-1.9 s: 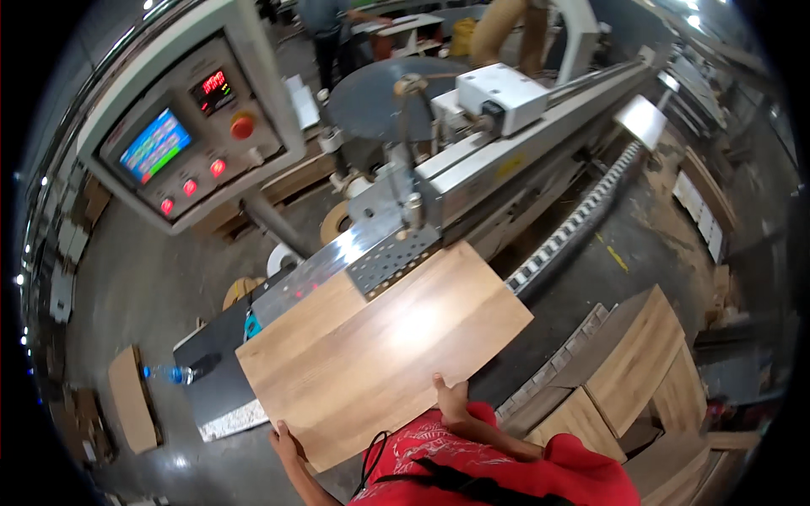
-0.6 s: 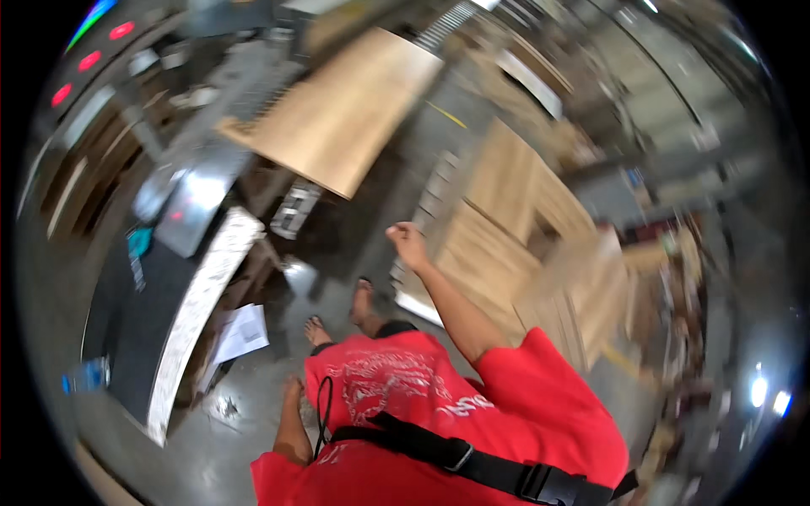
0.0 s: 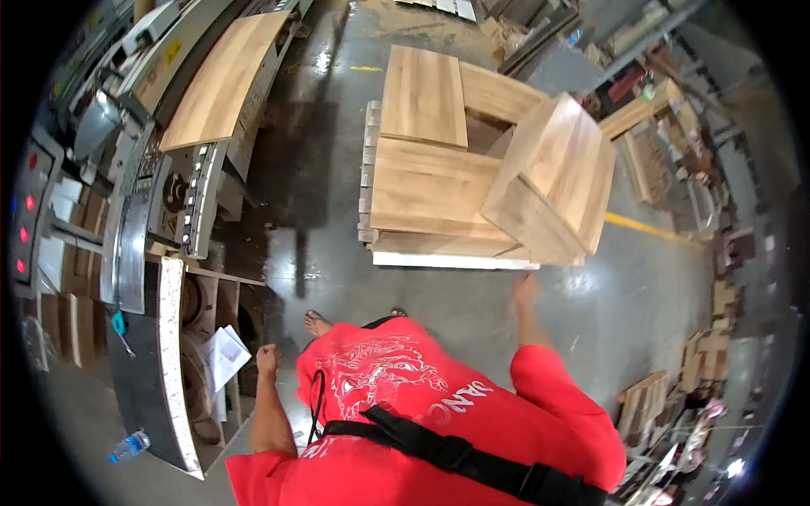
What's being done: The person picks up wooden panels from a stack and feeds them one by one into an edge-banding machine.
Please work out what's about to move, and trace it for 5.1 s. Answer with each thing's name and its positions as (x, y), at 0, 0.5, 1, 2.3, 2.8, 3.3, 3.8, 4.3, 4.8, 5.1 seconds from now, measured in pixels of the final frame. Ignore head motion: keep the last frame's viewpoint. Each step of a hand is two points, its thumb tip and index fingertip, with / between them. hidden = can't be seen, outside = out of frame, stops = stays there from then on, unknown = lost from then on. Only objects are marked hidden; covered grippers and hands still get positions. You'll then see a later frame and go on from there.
light oak wooden panel: (566, 171) (550, 167) (512, 191) (227, 300) (178, 322) (153, 301) (148, 220) (156, 183) (187, 159) (260, 21)
left hand: (275, 345)/(279, 350) (360, 316)/(357, 320) (465, 254)/(469, 263) (220, 416)/(231, 414) (212, 428)/(218, 427) (197, 419)/(203, 421) (186, 374)/(191, 378) (185, 310)/(187, 314) (201, 305)/(209, 309) (266, 340)/(273, 339)
right hand: (518, 279)/(528, 276) (553, 219)/(558, 207) (497, 257)/(499, 246) (298, 284)/(297, 288) (234, 285)/(239, 290) (221, 278)/(237, 282) (227, 227)/(248, 227) (235, 164)/(239, 167) (264, 177)/(249, 187) (280, 169)/(281, 184)

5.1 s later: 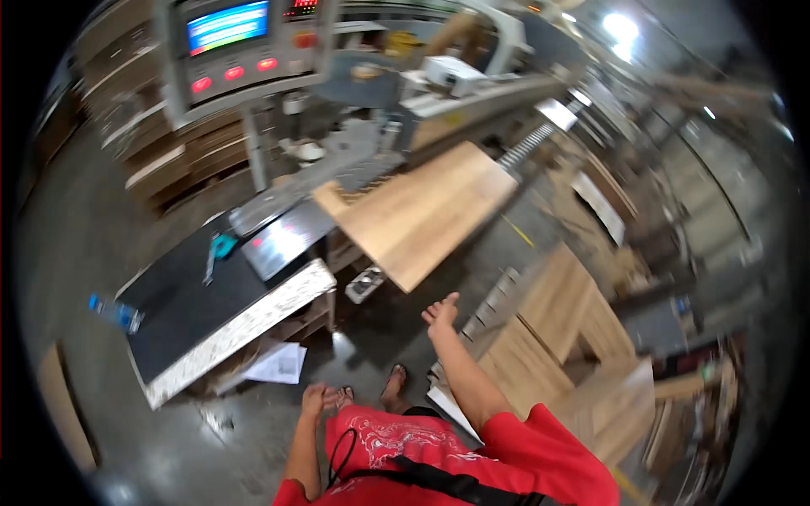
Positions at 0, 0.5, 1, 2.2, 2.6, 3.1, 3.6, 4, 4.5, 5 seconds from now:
light oak wooden panel: (616, 407) (616, 407) (607, 414) (509, 412) (430, 375) (308, 344) (275, 320) (280, 296) (332, 253) (371, 231)
left hand: (322, 386)/(325, 389) (306, 431)/(306, 432) (419, 409)/(413, 410) (433, 405)/(429, 406) (310, 419)/(308, 417) (223, 429)/(233, 431) (210, 410)/(213, 413) (207, 403)/(209, 407) (232, 376)/(235, 384) (269, 348)/(268, 354)
right hand: (455, 293)/(441, 300) (561, 436)/(587, 438) (576, 462)/(585, 456) (538, 462)/(524, 450) (480, 417)/(461, 411) (379, 358)/(370, 361) (348, 335)/(352, 336) (347, 335)/(352, 345) (379, 314)/(388, 323) (412, 274)/(418, 278)

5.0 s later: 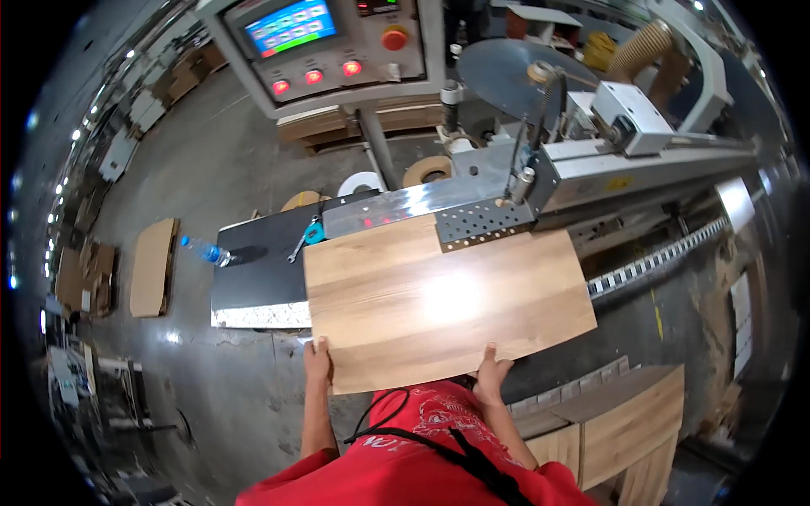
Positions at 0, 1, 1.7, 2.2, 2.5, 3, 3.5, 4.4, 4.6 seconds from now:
light oak wooden panel: (445, 301) (546, 288) (719, 222) stops
light oak wooden panel: outside outside outside outside outside outside outside (471, 468) (437, 413)
left hand: (324, 337)/(325, 339) (347, 376)/(348, 374) (380, 377)/(379, 371) (379, 401)/(379, 398) (338, 414)/(335, 410) outside outside (380, 436)/(381, 433) (299, 391)/(305, 391)
right hand: (493, 345)/(502, 349) (532, 354)/(512, 331) (454, 485)/(447, 467) outside outside outside outside outside (445, 496)/(437, 480)

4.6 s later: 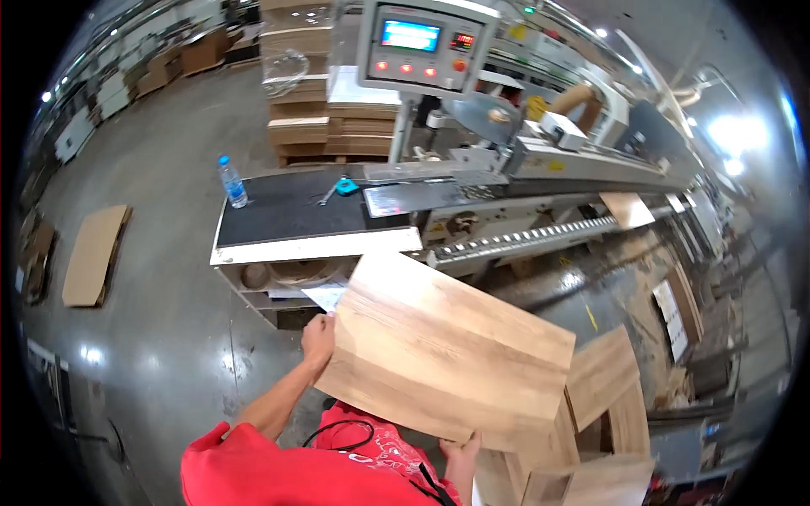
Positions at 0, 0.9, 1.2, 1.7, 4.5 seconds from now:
light oak wooden panel: (445, 352) (379, 247) (383, 235) (432, 219) (608, 225)
light oak wooden panel: (607, 483) (607, 483) (607, 483) (607, 483) (574, 493)
left hand: (331, 315)/(330, 323) (275, 274)/(272, 283) (274, 267)/(267, 277) (306, 260)/(299, 267) (657, 466)/(672, 455)
right hand: (482, 426)/(466, 415) (429, 287)/(428, 293) (428, 286)/(430, 292) (456, 285)/(457, 293) outside

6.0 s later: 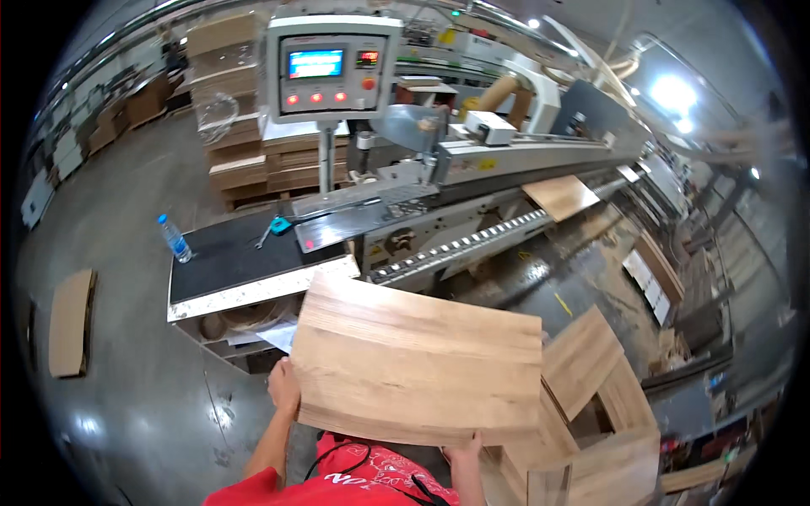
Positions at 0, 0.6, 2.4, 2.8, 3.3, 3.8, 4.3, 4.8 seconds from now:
light oak wooden panel: (418, 361) (307, 310) (390, 249) (402, 247) (454, 234) stops
light oak wooden panel: (610, 471) (610, 471) (610, 471) (610, 471) (610, 471) (610, 471) (610, 471) (624, 502)
left hand: (285, 360)/(289, 368) (204, 361)/(212, 369) (282, 308)/(281, 316) (326, 294)/(322, 302) (317, 294)/(313, 295) (332, 349)/(331, 351) (320, 363)/(319, 367) (370, 402)/(366, 401)
right hand: (480, 429)/(463, 419) (384, 341)/(379, 342) (435, 282)/(441, 287) (467, 260)/(467, 265) (461, 325)/(444, 323) (464, 359)/(459, 367) outside outside

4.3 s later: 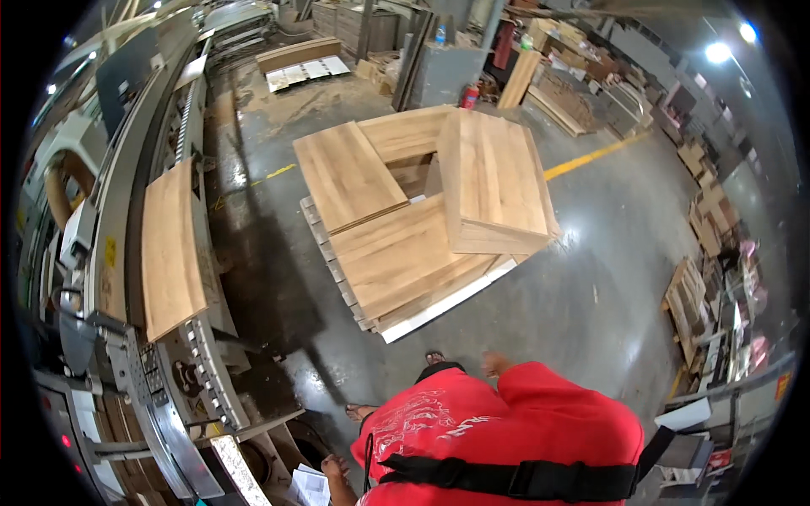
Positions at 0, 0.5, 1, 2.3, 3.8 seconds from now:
light oak wooden panel: (501, 173) (502, 175) (493, 194) (327, 375) (222, 468)
left hand: (332, 455)/(336, 455) (366, 415)/(365, 417) (453, 285)/(447, 286) (344, 498)/(352, 493) outside
right hand: (483, 349)/(481, 360) (547, 239)/(533, 242) (482, 280)/(477, 280) (408, 308)/(387, 326) (252, 414)/(263, 413)

